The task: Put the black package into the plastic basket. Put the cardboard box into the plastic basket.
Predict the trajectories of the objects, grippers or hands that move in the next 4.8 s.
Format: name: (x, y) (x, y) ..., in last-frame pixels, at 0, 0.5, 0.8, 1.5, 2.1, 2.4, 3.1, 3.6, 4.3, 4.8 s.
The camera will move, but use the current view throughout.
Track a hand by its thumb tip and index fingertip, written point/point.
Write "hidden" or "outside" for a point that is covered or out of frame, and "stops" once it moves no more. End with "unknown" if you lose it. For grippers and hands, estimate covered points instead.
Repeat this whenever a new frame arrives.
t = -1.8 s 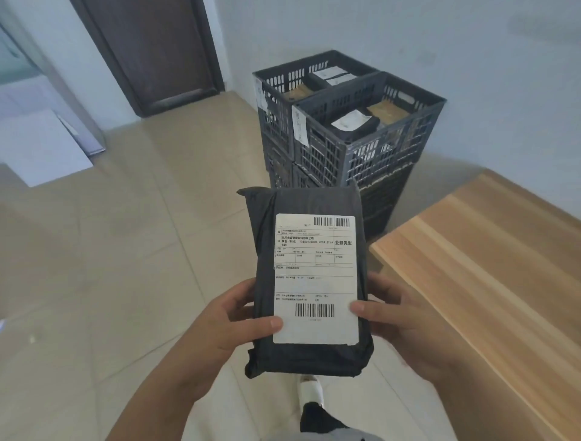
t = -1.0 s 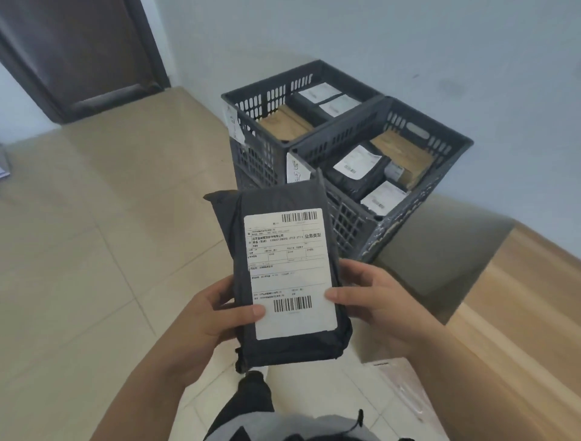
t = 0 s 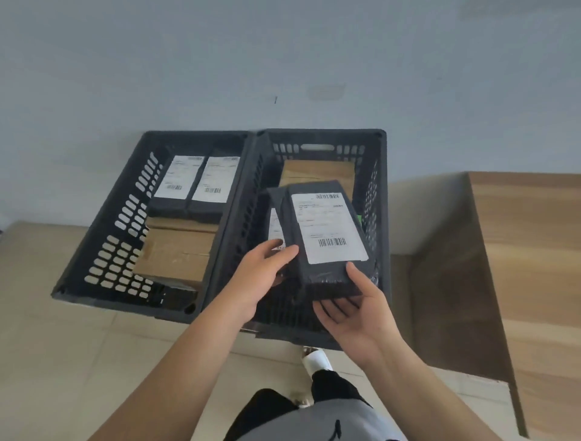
black plastic package with white label: (325, 236) (345, 246) (339, 241) (330, 236) (336, 237) (335, 242) (335, 242) (335, 242) hidden hidden
second black package with white label: (275, 229) (286, 229) (285, 230) (285, 234) (287, 231) (282, 233) (282, 233) hidden hidden hidden
left hand: (296, 245)/(292, 238) (305, 248)/(299, 217) (299, 252)/(297, 219) (295, 263)/(291, 220) (293, 264)/(295, 217) (292, 248)/(291, 211) (394, 342)/(412, 335) outside outside outside
right hand: (340, 268)/(333, 274) (342, 268)/(340, 277) (338, 263)/(337, 270) (320, 252)/(340, 252) (329, 258)/(328, 223) (317, 254)/(327, 227) (448, 379)/(457, 357) outside outside outside

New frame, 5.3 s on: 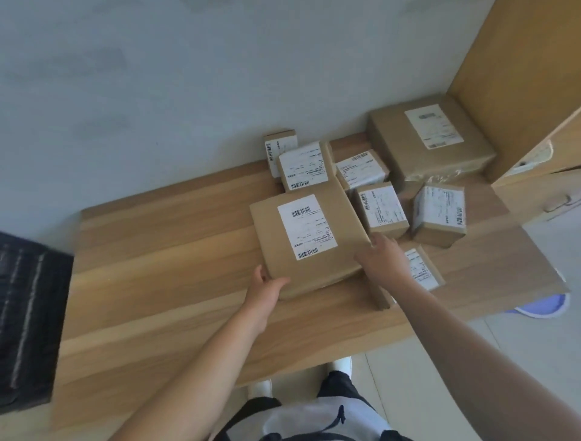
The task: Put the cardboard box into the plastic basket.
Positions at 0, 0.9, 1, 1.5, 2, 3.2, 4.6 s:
large square cardboard box: (309, 235) (251, 270) (239, 278) (208, 291) (196, 294) (188, 300) (228, 175)
left hand: (290, 276)/(262, 263) (220, 318)/(207, 297) (205, 326)/(192, 305) (149, 321)/(128, 294) (169, 341)/(159, 335) (139, 325)/(117, 324) (170, 265)/(97, 222)
right hand: (361, 255)/(366, 242) (288, 292)/(300, 283) (275, 301)/(288, 292) (226, 331)/(233, 332) (213, 273)/(231, 263) (204, 279)/(221, 258) (302, 214)/(307, 175)

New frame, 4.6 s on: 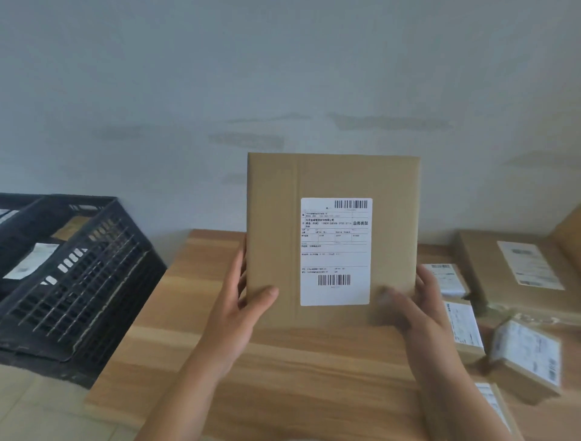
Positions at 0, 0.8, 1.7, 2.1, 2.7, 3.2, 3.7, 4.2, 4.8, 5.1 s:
large square cardboard box: (332, 240) (372, 253) (206, 300) outside outside outside outside outside (14, 243) (60, 228)
left hand: (279, 288)/(249, 239) (323, 312)/(293, 250) outside/(37, 344) outside outside outside outside outside outside (19, 230)/(30, 224)
right hand: (388, 291)/(401, 260) (452, 310)/(459, 275) (317, 357)/(301, 294) outside/(69, 404) unknown

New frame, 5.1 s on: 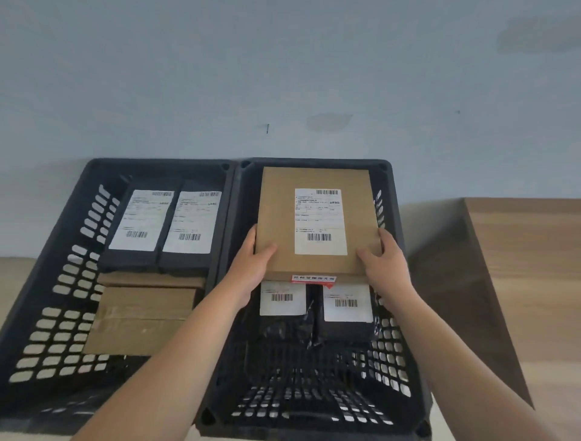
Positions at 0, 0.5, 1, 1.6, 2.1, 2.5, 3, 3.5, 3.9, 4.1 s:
left hand: (276, 241)/(267, 224) (279, 241)/(266, 224) (249, 351)/(245, 316) outside outside outside outside outside outside outside
right hand: (363, 247)/(382, 223) (356, 242)/(365, 216) (366, 330)/(372, 301) outside outside outside outside outside outside outside

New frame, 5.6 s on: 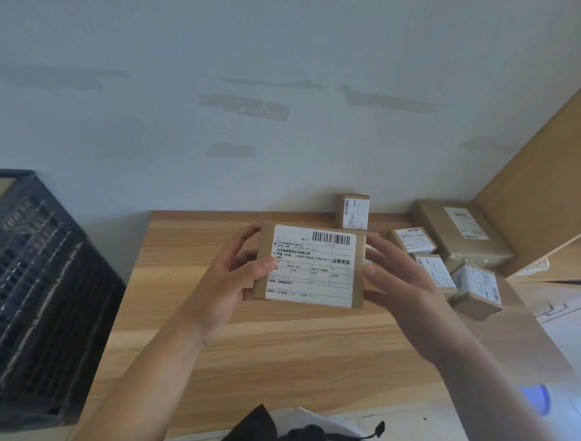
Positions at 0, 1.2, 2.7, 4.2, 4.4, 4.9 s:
small cardboard box with white label: (310, 266) (278, 288) outside outside outside outside
left hand: (273, 267)/(272, 226) (261, 296)/(230, 268) unknown
right hand: (362, 271)/(353, 235) (325, 266)/(305, 249) outside outside outside outside

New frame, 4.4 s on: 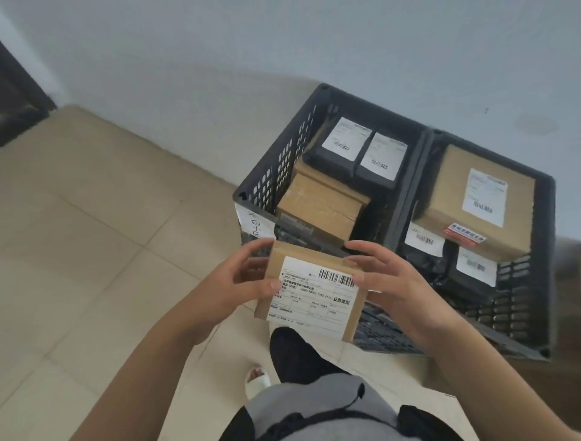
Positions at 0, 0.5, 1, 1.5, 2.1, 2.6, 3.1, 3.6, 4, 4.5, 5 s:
small cardboard box with white label: (311, 291) (303, 170) (322, 200) (337, 228) (337, 236) (336, 237) (336, 230) (337, 202) (333, 165) (329, 172) (331, 170)
left hand: (281, 288)/(278, 243) (291, 159)/(280, 143) (300, 200)/(319, 174) (312, 234)/(331, 209) (309, 239)/(337, 222) (334, 233)/(324, 244) (332, 214)/(322, 234) (328, 178)/(325, 210) (322, 145)/(325, 164) (316, 155)/(317, 173) (322, 157)/(321, 169)
right hand: (347, 278)/(343, 248) (366, 175)/(362, 171) (382, 208)/(407, 204) (384, 211)/(408, 224) (383, 212)/(408, 227) (384, 213)/(410, 229) (384, 212)/(409, 228) (389, 218)/(407, 229) (355, 217)/(361, 213) (345, 229)/(362, 226) (346, 205)/(380, 206)

